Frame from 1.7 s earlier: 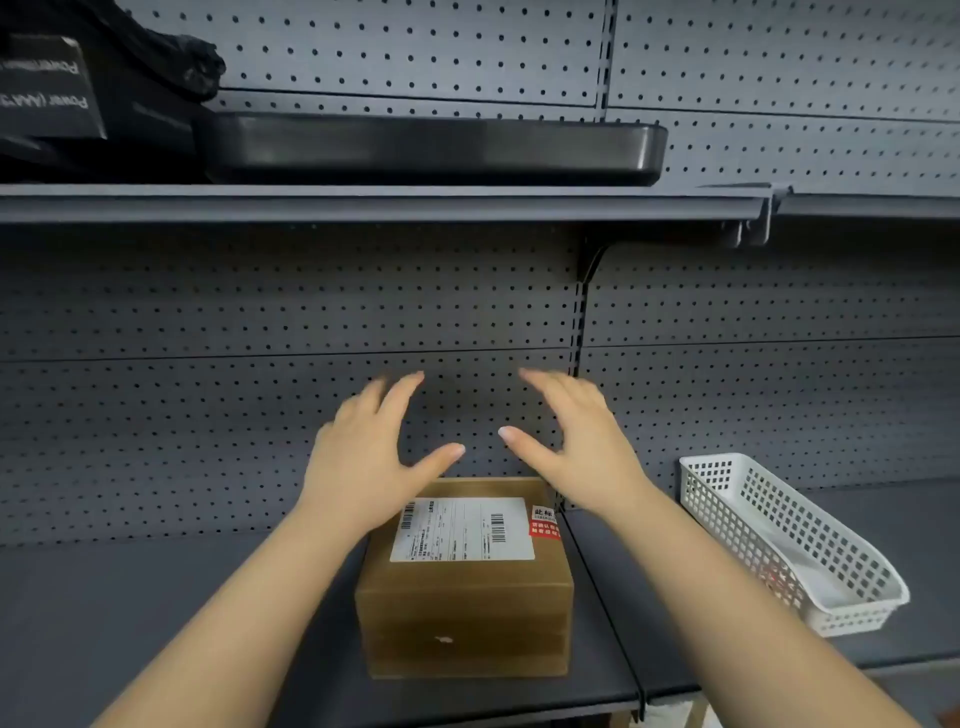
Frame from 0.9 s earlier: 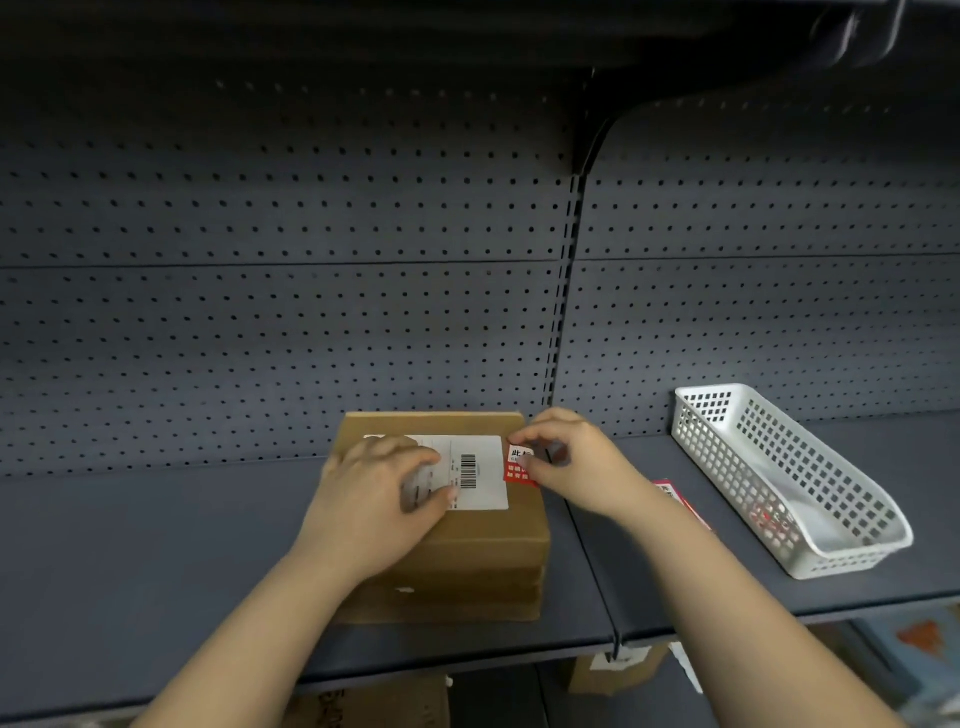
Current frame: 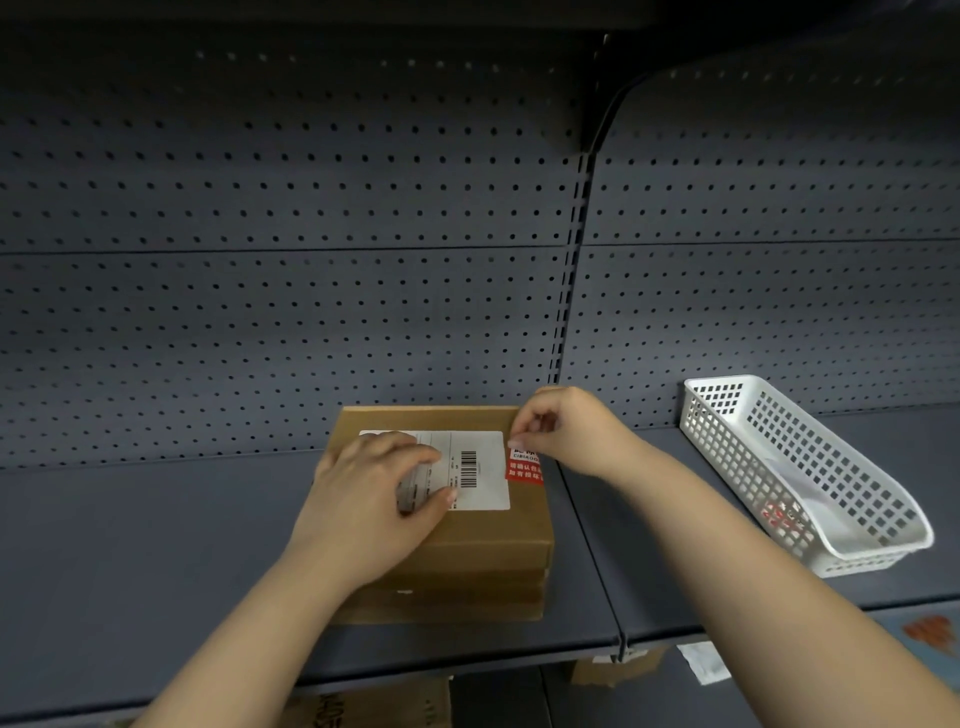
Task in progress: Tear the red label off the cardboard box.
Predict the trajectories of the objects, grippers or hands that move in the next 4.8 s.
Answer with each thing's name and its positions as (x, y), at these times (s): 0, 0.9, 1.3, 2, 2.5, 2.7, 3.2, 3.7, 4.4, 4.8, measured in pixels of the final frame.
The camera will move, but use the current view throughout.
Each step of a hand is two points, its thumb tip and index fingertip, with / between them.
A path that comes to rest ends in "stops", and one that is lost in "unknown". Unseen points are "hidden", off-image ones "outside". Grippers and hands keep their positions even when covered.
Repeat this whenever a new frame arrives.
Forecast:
red and white label: (525, 465) (525, 465) (525, 464) (525, 466) (524, 465) (524, 464) (532, 471) (553, 472) (569, 486) (609, 518)
right hand: (507, 443)/(512, 440) (513, 441)/(515, 441) (508, 438)/(514, 434) (520, 437)/(530, 440) (516, 454)/(508, 441) (516, 440)/(509, 442) (541, 445)/(535, 448) (570, 444)/(565, 447) (597, 470)/(595, 472) (632, 476)/(623, 480)

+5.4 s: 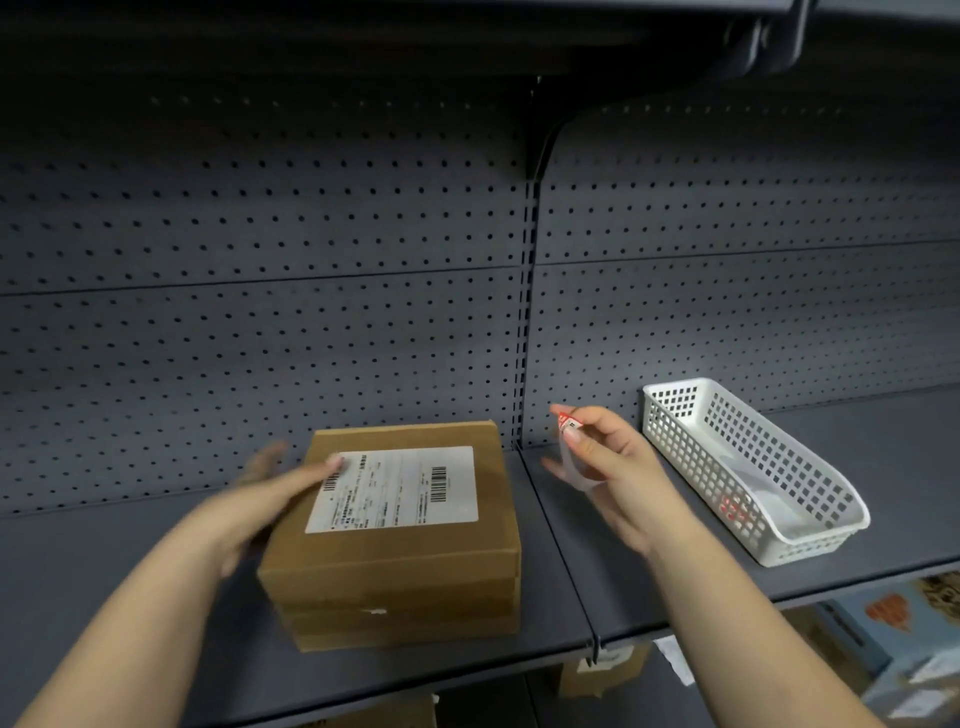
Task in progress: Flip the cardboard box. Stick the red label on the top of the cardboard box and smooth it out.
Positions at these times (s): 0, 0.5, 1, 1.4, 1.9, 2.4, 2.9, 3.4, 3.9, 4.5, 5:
cardboard box: (398, 534) (400, 485) (389, 507) (379, 502) stops
red and white label: (574, 452) (519, 424) (544, 478) (380, 406) (364, 396) (377, 384) (389, 427) (390, 435) (373, 438) stops
left hand: (353, 462)/(305, 450) (358, 482)/(244, 400) (352, 577)/(279, 458) (341, 367)/(343, 339) (385, 356)/(383, 361) (367, 357)/(356, 370) (387, 397)/(366, 349) (387, 407)/(366, 360) (360, 379)/(343, 353) (398, 466)/(388, 402) (397, 477)/(347, 392)
right hand: (560, 435)/(560, 429) (511, 394)/(517, 402) (539, 455)/(543, 461) (404, 375)/(411, 364) (393, 397)/(407, 350) (408, 366)/(423, 386) (403, 410)/(417, 351) (406, 419)/(420, 359) (412, 396)/(425, 358) (394, 452)/(407, 405) (397, 461)/(419, 403)

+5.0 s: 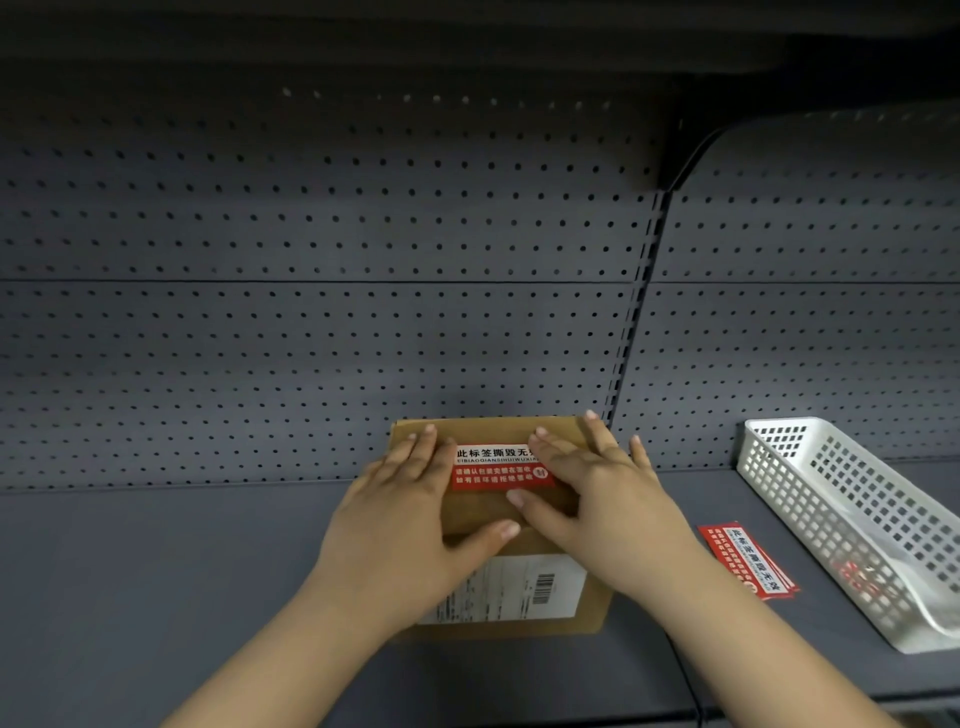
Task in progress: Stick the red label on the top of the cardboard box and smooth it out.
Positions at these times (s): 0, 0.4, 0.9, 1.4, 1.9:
left hand: (517, 517)/(455, 410) (510, 535)/(493, 470) (478, 564)/(459, 502) (491, 564)/(472, 431) (483, 577)/(442, 428)
right hand: (516, 497)/(525, 427) (514, 521)/(493, 467) (547, 552)/(537, 488) (514, 555)/(498, 445) (534, 570)/(523, 448)

